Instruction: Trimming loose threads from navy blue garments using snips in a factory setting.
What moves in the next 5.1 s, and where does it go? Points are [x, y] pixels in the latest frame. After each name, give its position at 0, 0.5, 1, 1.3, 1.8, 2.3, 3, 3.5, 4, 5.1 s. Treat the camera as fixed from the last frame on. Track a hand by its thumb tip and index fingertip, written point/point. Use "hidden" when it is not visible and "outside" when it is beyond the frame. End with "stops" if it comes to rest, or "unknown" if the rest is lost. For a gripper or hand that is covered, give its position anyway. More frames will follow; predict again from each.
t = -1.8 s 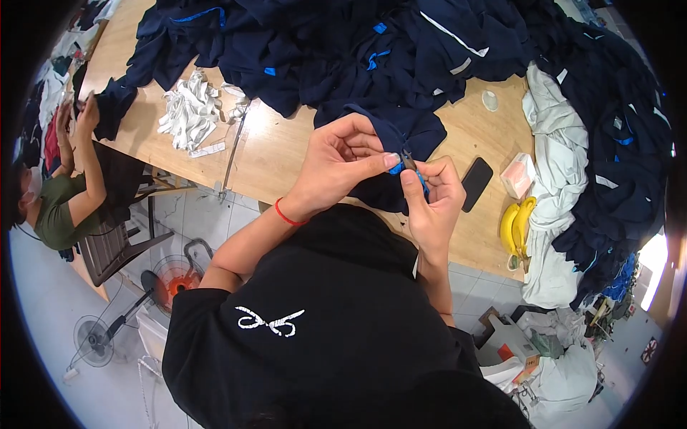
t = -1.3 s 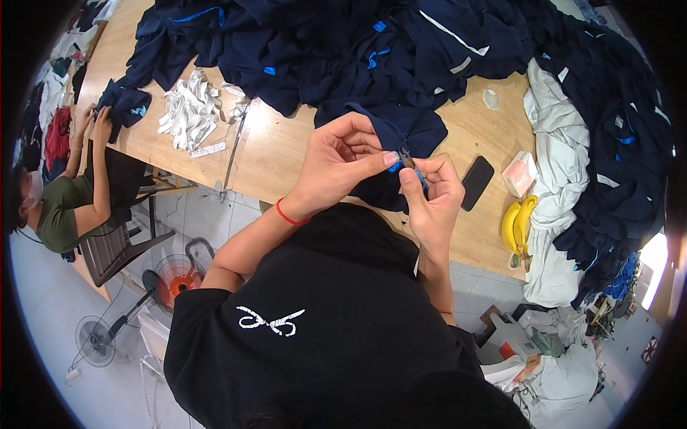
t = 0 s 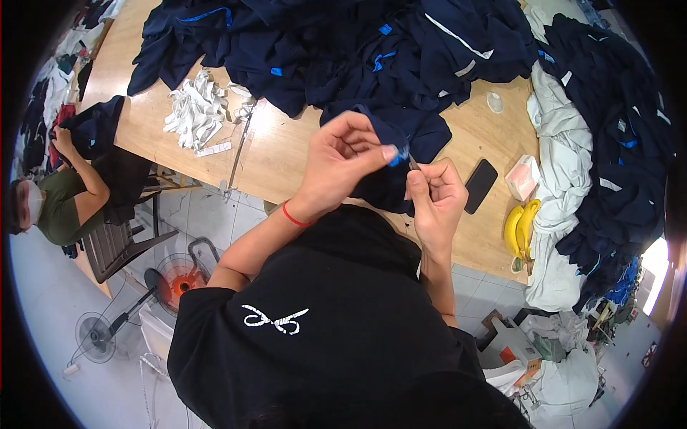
navy blue garment: [401, 145] [400, 150] [396, 159] [398, 154] [425, 149] [385, 118] [405, 132] [398, 132] [377, 152] [381, 134]
blue-handled thread snips: [419, 171] [429, 164] [471, 175] [501, 195] [521, 186] [510, 194] [480, 181] [382, 146] hidden [470, 165]
left hand: [387, 153]/[378, 134] [384, 147]/[377, 128] [373, 142]/[385, 128] [313, 149]/[309, 126] [357, 151]/[342, 132] [275, 103]/[273, 98] [340, 172]/[341, 158] [329, 136]/[324, 140] [277, 118]/[290, 122] [289, 111]/[293, 89]
right hand: [409, 174]/[415, 175] [418, 170]/[428, 160] [458, 157]/[467, 151] [493, 172]/[496, 170] [511, 168]/[515, 162] [505, 177]/[499, 176] [463, 164]/[454, 162] [376, 147]/[381, 137] [459, 162]/[452, 155] [450, 163]/[444, 127]

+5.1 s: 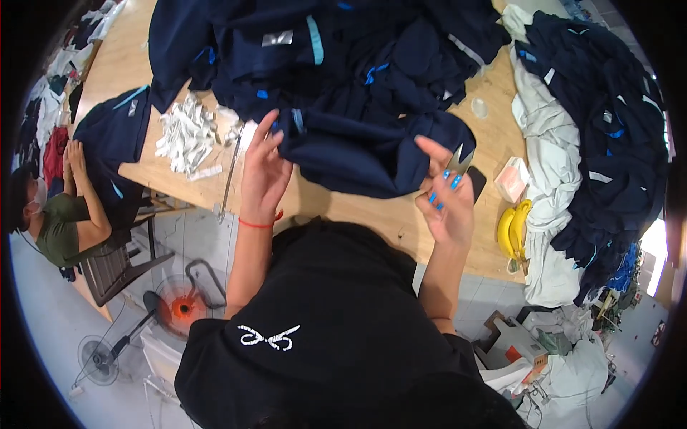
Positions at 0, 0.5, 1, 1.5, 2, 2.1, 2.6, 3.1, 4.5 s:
navy blue garment: [365, 153] [394, 154] [369, 185] [365, 186] [363, 185] [367, 182] [407, 208] [388, 200] [392, 191]
blue-handled thread snips: [453, 176] [418, 173] [489, 161] [426, 177] [440, 188] [447, 188] [490, 201] [474, 205] [460, 247]
left hand: [274, 136]/[277, 113] [325, 183]/[333, 150] [337, 115]/[344, 112] [337, 184]/[331, 170] [281, 184]/[279, 168] [306, 174]/[308, 148] [379, 159]/[388, 179] [350, 156]/[344, 174] [348, 204]/[348, 194]
right hand: [433, 176]/[425, 141] [401, 172]/[419, 150] [475, 147]/[465, 146] [408, 167]/[408, 169] [441, 174]/[438, 180] [442, 176]/[439, 181] [480, 196]/[478, 198] [453, 198]/[447, 197] [439, 214]/[455, 225]

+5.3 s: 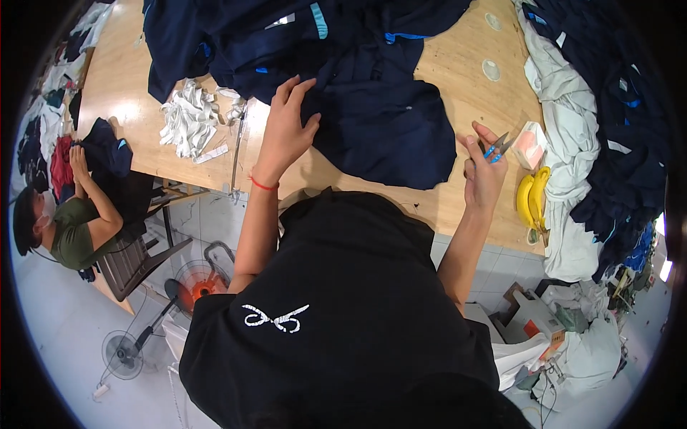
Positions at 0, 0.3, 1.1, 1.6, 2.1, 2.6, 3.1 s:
navy blue garment: [386, 133] [386, 133] [386, 133] [386, 133] [386, 133] [384, 152] [420, 113]
blue-handled thread snips: [495, 151] [484, 188] [421, 262] [431, 247] [474, 228] [505, 184] [528, 206]
left hand: [311, 111]/[314, 85] [321, 120]/[328, 112] [382, 101]/[389, 100] [385, 180]/[395, 176] [325, 115]/[334, 105] [275, 172]/[271, 155] [323, 98]/[313, 72]
right hand: [471, 137]/[479, 128] [477, 174]/[463, 172] [414, 269]/[406, 257] [422, 254]/[415, 235] [452, 218]/[454, 206] [491, 168]/[495, 163] [520, 194]/[516, 188]

